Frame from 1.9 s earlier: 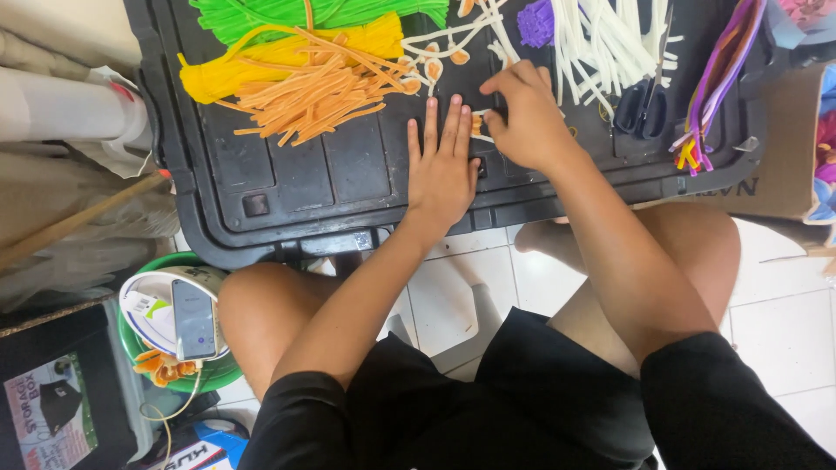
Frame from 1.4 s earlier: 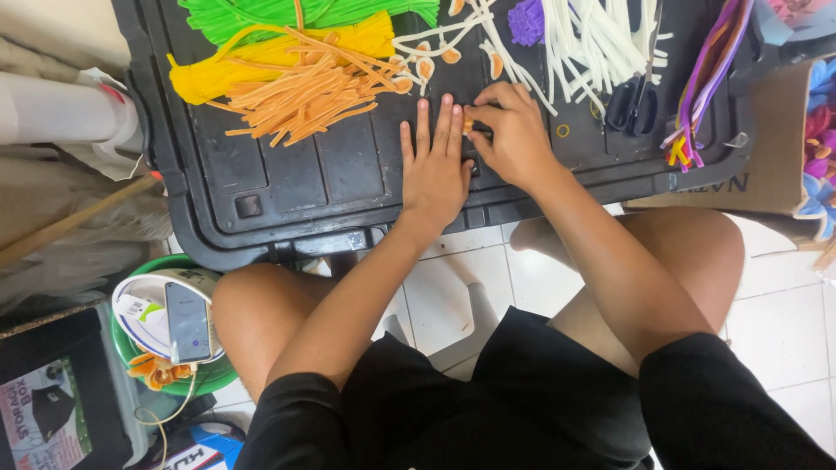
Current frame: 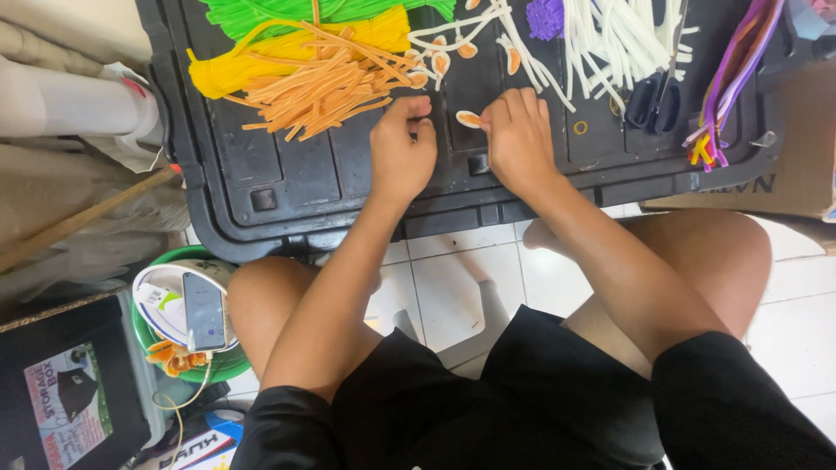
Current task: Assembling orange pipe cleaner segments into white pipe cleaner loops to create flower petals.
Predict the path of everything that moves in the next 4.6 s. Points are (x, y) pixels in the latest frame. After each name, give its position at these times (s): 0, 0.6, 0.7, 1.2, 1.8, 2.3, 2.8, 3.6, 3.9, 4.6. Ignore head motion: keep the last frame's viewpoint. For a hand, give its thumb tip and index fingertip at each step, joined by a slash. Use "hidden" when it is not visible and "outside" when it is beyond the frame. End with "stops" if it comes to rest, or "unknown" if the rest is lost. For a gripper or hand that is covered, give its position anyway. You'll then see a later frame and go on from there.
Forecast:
orange and white pipe cleaner petal: (469, 119) (471, 148) (473, 147) (481, 151) (475, 125) (476, 132) (464, 165) (467, 169) (479, 163) (489, 150)
left hand: (422, 128)/(425, 104) (458, 153)/(466, 166) (460, 152)/(468, 165) (476, 153)/(475, 170) (464, 133)/(475, 152) (467, 146)/(475, 162) (453, 177)/(462, 194) (459, 170)/(460, 180) (468, 166)/(466, 177) (467, 160)/(475, 169)
right hand: (487, 122)/(486, 121) (469, 153)/(472, 146) (483, 150)/(483, 137) (489, 151)/(486, 151) (486, 133)/(488, 138) (487, 136)/(487, 143) (467, 167)/(468, 176) (474, 163)/(479, 179) (489, 152)/(485, 169) (493, 150)/(497, 142)

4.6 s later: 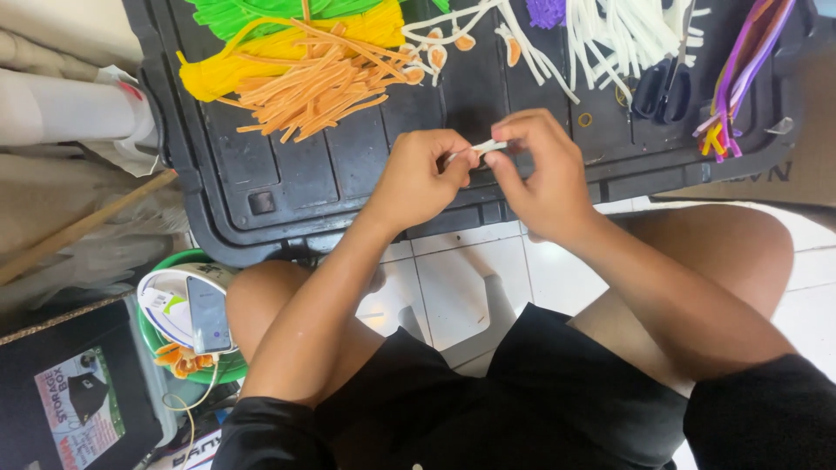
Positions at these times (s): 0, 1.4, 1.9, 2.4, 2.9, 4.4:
orange and white pipe cleaner petal: (486, 148) (459, 168) (470, 162) (481, 157) (473, 171) (464, 163)
left hand: (465, 159)/(473, 168) (467, 173)/(463, 189) (469, 172)/(459, 203) (467, 159)/(466, 182) (468, 167)/(459, 193) (464, 164)/(459, 186)
right hand: (490, 149)/(494, 140) (476, 167)/(484, 173) (470, 170)/(491, 186) (480, 155)/(472, 148) (473, 162)/(480, 179) (478, 159)/(472, 163)

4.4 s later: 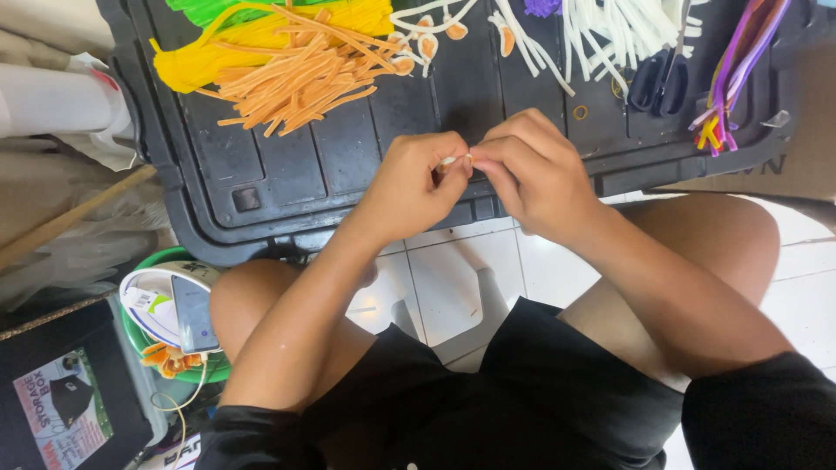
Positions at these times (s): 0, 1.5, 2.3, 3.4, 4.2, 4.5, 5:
orange and white pipe cleaner petal: (461, 158) (478, 181) (488, 174) (505, 172) (477, 149) (462, 167) (478, 183)
left hand: (461, 159)/(456, 182) (465, 181)/(461, 204) (472, 172)/(468, 201) (485, 171)/(503, 172) (466, 157)/(477, 159) (475, 165)/(478, 174) (473, 179)/(466, 198)
right hand: (476, 154)/(470, 158) (482, 170)/(492, 181) (490, 171)/(492, 195) (503, 178)/(504, 190) (481, 157)/(472, 160) (485, 158)/(479, 172) (488, 178)/(492, 185)

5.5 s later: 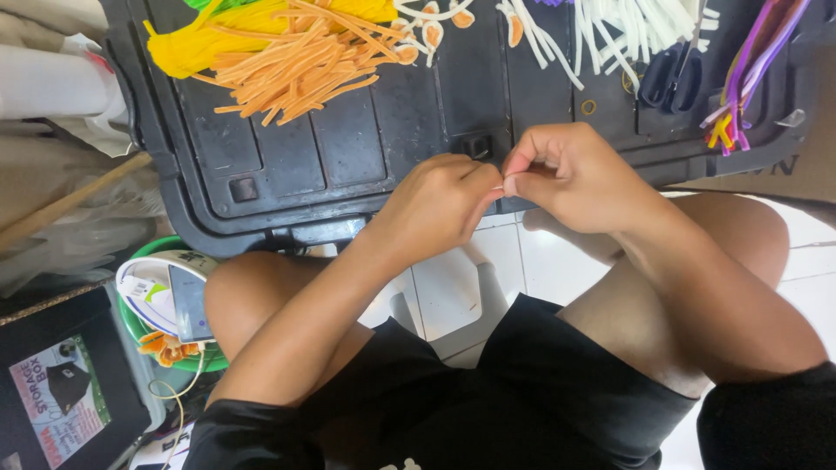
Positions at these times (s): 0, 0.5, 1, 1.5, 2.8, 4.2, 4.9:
orange and white pipe cleaner petal: (500, 187) (480, 179) (483, 157) (483, 150) (487, 156) (487, 167) (489, 173)
left hand: (497, 181)/(490, 192) (480, 182)/(477, 195) (481, 157)/(483, 173) (472, 144)/(474, 160) (483, 155)/(484, 170) (483, 175)/(488, 194) (488, 173)/(488, 187)
right hand: (518, 187)/(513, 187) (507, 190)/(502, 190) (498, 147)/(499, 151) (485, 155)/(480, 151) (500, 150)/(497, 186) (496, 155)/(504, 188) (506, 161)/(508, 190)

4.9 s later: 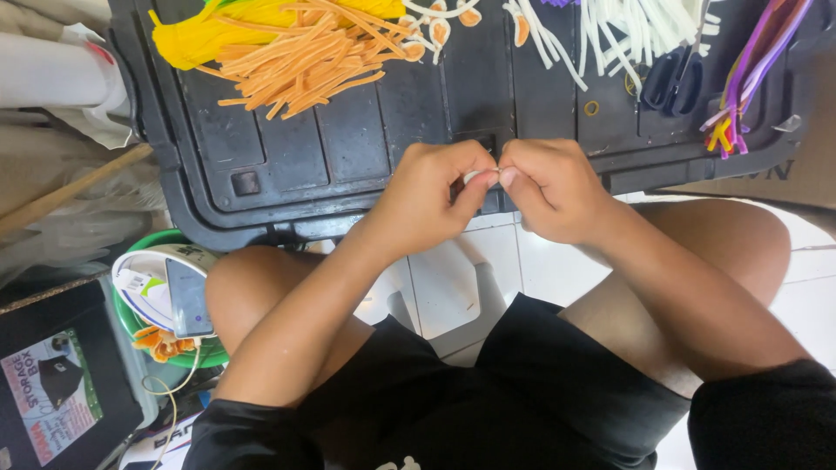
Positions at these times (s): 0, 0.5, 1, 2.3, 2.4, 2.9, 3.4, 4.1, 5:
orange and white pipe cleaner petal: (491, 172) (470, 133) (491, 142) (503, 148) (503, 140) (504, 145) (498, 137) (491, 139) (484, 132)
left hand: (490, 172)/(490, 187) (477, 134)/(484, 128) (497, 154)/(487, 159) (491, 156)/(500, 162) (497, 152)/(497, 155) (497, 153)/(491, 162) (488, 145)/(495, 169) (485, 145)/(473, 182) (480, 166)/(464, 195)
right hand: (508, 160)/(510, 190) (501, 142)/(488, 161) (499, 144)/(495, 146) (519, 125)/(500, 151) (509, 132)/(501, 156) (518, 121)/(511, 159) (498, 147)/(495, 138) (497, 131)/(501, 147) (483, 150)/(499, 163)

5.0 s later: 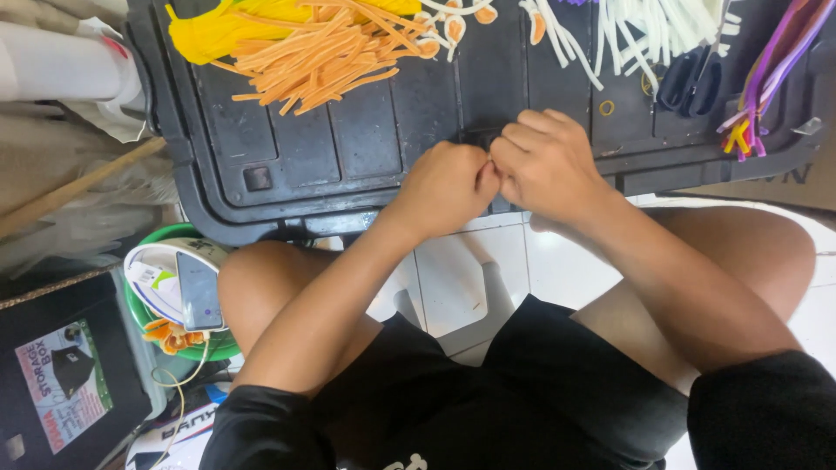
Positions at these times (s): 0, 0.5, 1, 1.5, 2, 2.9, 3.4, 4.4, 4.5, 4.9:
orange and white pipe cleaner petal: (492, 131) (489, 127) (497, 131) (481, 106) (497, 128) (498, 128) (492, 125) (494, 114) (506, 119) (503, 130)
left hand: (487, 165)/(471, 194) (480, 131)/(479, 174) (486, 147)/(486, 171) (478, 123)/(488, 143) (487, 143)/(475, 157) (491, 139)/(479, 170) (492, 135)/(492, 173) (487, 125)/(479, 141) (500, 132)/(495, 137) (509, 145)/(495, 140)
right hand: (491, 150)/(506, 163) (489, 120)/(515, 148) (503, 141)/(517, 142) (509, 124)/(507, 119) (511, 139)/(515, 128) (506, 118)/(515, 129) (501, 117)/(505, 121) (501, 127)/(497, 131) (508, 122)/(501, 128) (520, 131)/(511, 131)

